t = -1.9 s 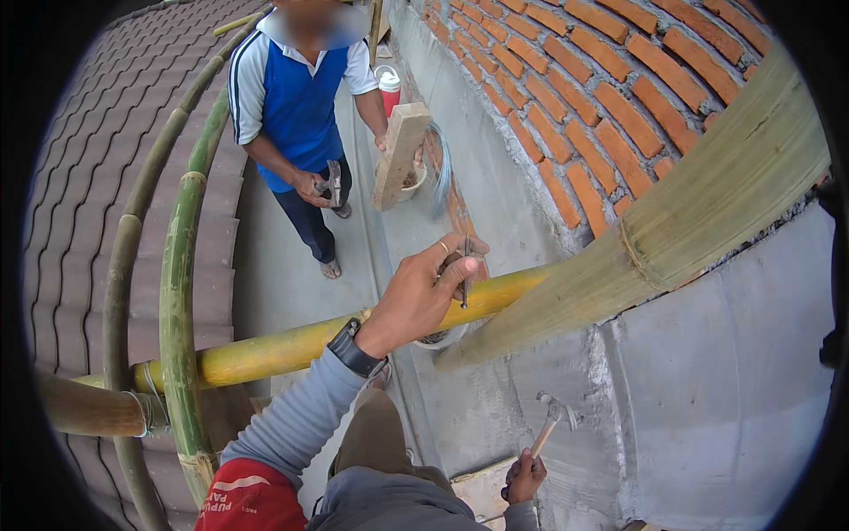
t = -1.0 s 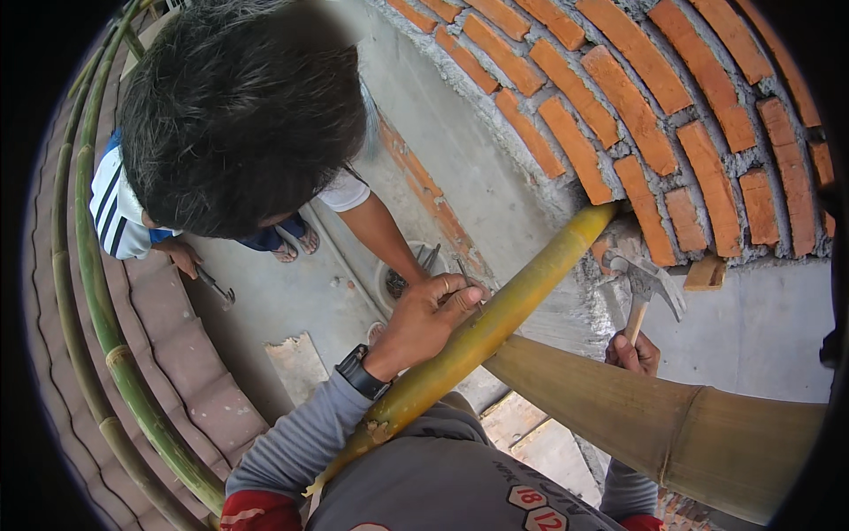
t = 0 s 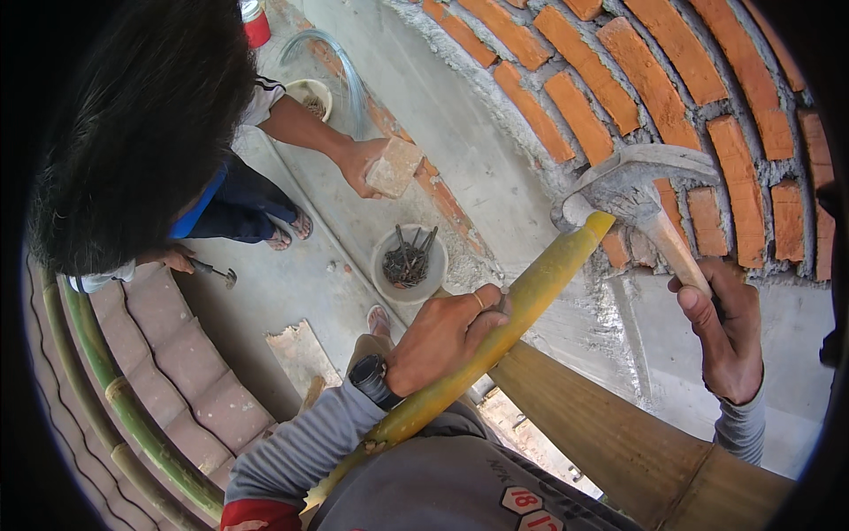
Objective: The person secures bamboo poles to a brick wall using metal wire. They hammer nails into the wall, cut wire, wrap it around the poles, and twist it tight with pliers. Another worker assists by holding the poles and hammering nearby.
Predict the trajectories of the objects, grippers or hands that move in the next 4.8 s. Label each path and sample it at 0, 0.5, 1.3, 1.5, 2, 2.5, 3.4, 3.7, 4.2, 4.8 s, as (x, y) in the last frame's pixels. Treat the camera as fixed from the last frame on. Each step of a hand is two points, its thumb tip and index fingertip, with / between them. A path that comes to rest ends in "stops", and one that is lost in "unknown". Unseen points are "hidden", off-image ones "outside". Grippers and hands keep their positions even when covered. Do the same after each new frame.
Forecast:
claw hammer with wooden handle: (661, 231) (569, 258) (551, 131) (495, 203) (498, 166) (526, 9) (469, 148) outside (483, 218) (478, 78)
steel nail: (503, 297) (499, 293) (464, 283) stops
left hand: (503, 317)/(497, 308) (500, 316)/(496, 308) (477, 298)/(465, 296) (479, 299)/(468, 297) (477, 298)/(470, 294) (478, 298)/(472, 293) (474, 288)/(473, 303) (474, 287)/(470, 301) (473, 292)/(471, 301) (475, 292)/(474, 306)
right hand: (681, 293)/(679, 287) (616, 300)/(629, 290) (601, 178)/(618, 193) (542, 210)/(565, 213) (535, 172)/(567, 172) (529, 95)/(554, 123) (522, 136)/(567, 160) (524, 41)/(558, 96) (522, 213)/(568, 208) (516, 133)/(560, 152)

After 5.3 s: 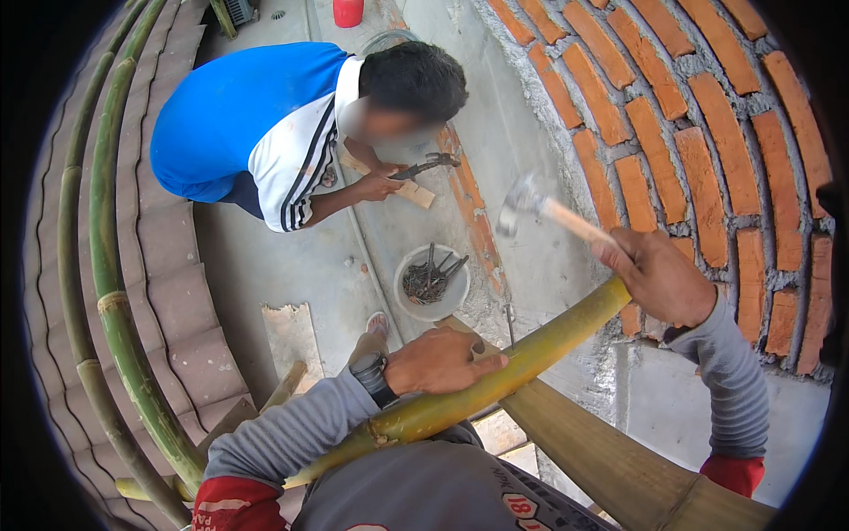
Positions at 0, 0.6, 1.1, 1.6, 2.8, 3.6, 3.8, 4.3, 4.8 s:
claw hammer with wooden handle: (565, 218) (612, 230) (636, 123) (716, 55) (696, 148) (535, 405) (491, 397) (485, 380) (485, 380)
left hand: (507, 360)/(471, 357) (476, 414)/(444, 386) (479, 415)/(443, 391) (477, 416)/(442, 394) (477, 416)/(445, 394) (506, 405)/(495, 333) (498, 403)/(489, 335) (496, 409)/(513, 348) (426, 425)/(417, 412)
right hand: (617, 216)/(631, 239) (673, 212)/(685, 226) (699, 199)/(706, 195) (717, 166)/(715, 197) (661, 265)/(668, 258) (525, 439)/(527, 435) (497, 417)/(497, 419) (459, 408)/(484, 384) (579, 446)/(606, 389)

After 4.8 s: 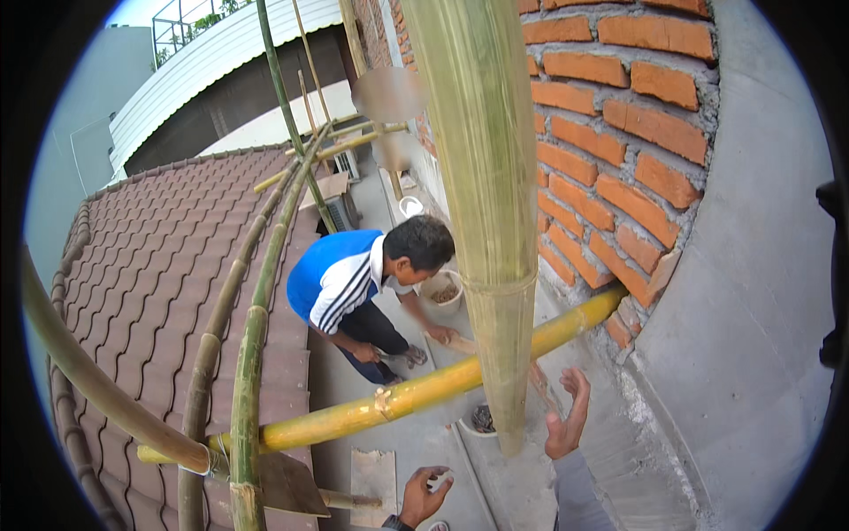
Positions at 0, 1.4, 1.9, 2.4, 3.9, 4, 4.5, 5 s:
coiled bundle of silver wire: (479, 287) (479, 287) (479, 287) (470, 263) (401, 374) (392, 375) (396, 429) (464, 500)
left hand: (452, 482)/(446, 470) (451, 447)/(444, 448) (442, 348)/(443, 343) (467, 269)/(463, 267) (399, 337)/(404, 338) (389, 357)/(393, 340) (403, 443)/(402, 416) (484, 510)/(476, 500)

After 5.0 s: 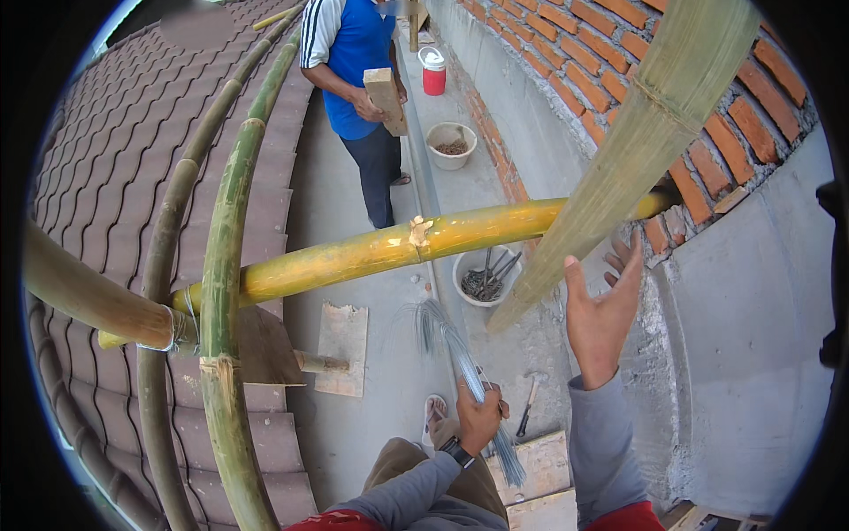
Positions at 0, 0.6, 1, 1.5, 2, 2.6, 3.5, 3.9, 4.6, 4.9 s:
coiled bundle of silver wire: (468, 374) (521, 445) (539, 440) (562, 438) (558, 453) (560, 478) (561, 447) stops
single strand of silver wire: hidden hidden hidden hidden (639, 471) (769, 426) (638, 476) (656, 428) (729, 298) (692, 331)
left hand: (493, 391)/(484, 377) (474, 411)/(517, 407) (557, 462)/(570, 457) (575, 497)/(583, 487) (588, 512)/(587, 497) (584, 514)/(578, 514) (572, 405)/(559, 376) (602, 349)/(588, 330) (502, 288)/(499, 292) (492, 292)/(493, 285)
right hand: (568, 263)/(628, 237) (544, 512)/(558, 493) outside/(568, 517) (601, 492)/(605, 487) (613, 507)/(607, 508) (762, 472)/(754, 473) outside (662, 521)/(659, 512) (738, 321)/(732, 317) (701, 384)/(699, 394)

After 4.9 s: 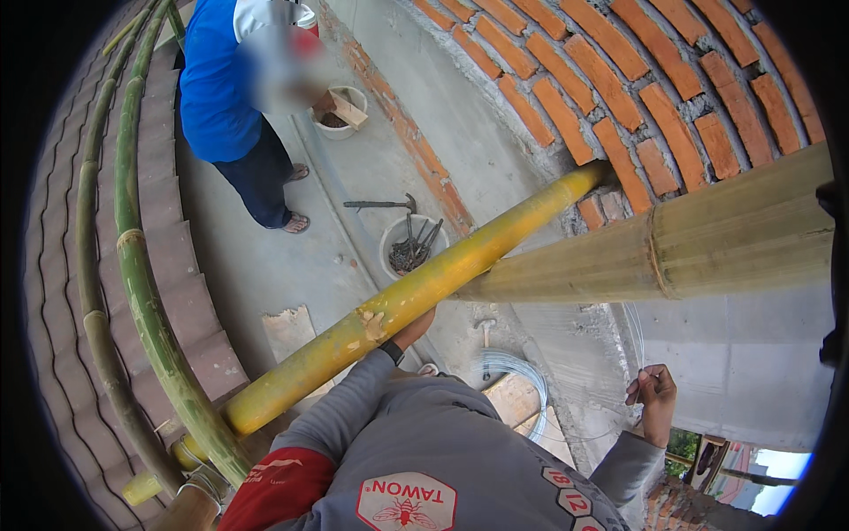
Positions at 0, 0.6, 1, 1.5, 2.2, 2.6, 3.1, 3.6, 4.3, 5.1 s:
single strand of silver wire: (634, 325) (500, 332) (531, 342) (635, 347) (674, 314) (700, 319) (704, 313) (682, 392) (635, 424) (458, 228)
left hand: (436, 298)/(433, 287) (451, 349)/(448, 343) (482, 371)/(481, 360) (569, 337)/(556, 334) (584, 397)/(581, 384) (578, 420)/(575, 408) (578, 414)/(572, 409) (576, 411)/(560, 424) (570, 408)/(535, 418) (456, 219)/(430, 228)
right hand: (643, 371)/(642, 376) (538, 352)/(539, 353) (572, 345)/(572, 346) (634, 428)/(626, 426) (633, 397)/(624, 382) (646, 409)/(637, 392) (629, 401)/(623, 389) (689, 400)/(677, 406) (703, 438)/(687, 445) (515, 261)/(503, 274)

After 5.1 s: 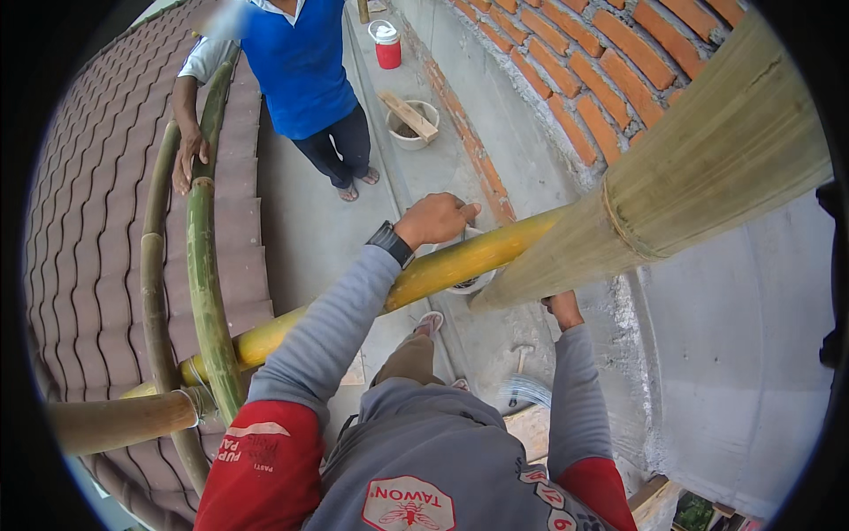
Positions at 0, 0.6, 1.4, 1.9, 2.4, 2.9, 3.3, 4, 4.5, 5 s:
single strand of silver wire: (494, 232) (429, 172) (495, 279) (491, 275) (505, 299) (509, 301) (510, 300) (510, 295) (508, 294) (493, 299)
left hand: (483, 215)/(462, 224) (435, 169)/(445, 190) (499, 314)/(510, 298) (495, 293)/(497, 296) (499, 297)/(500, 308) (498, 297)/(502, 310) (500, 295)/(495, 314) (499, 297)/(492, 309) (488, 307)/(480, 310) (474, 311)/(465, 306)
right hand: (550, 278)/(537, 290) (559, 283)/(558, 281) (529, 310)/(519, 301) (534, 304)/(527, 300) (512, 311)/(513, 301) (507, 317)/(516, 305) (513, 310)/(510, 308) (504, 303)/(491, 296) (517, 281)/(510, 280) (481, 240)/(481, 235)

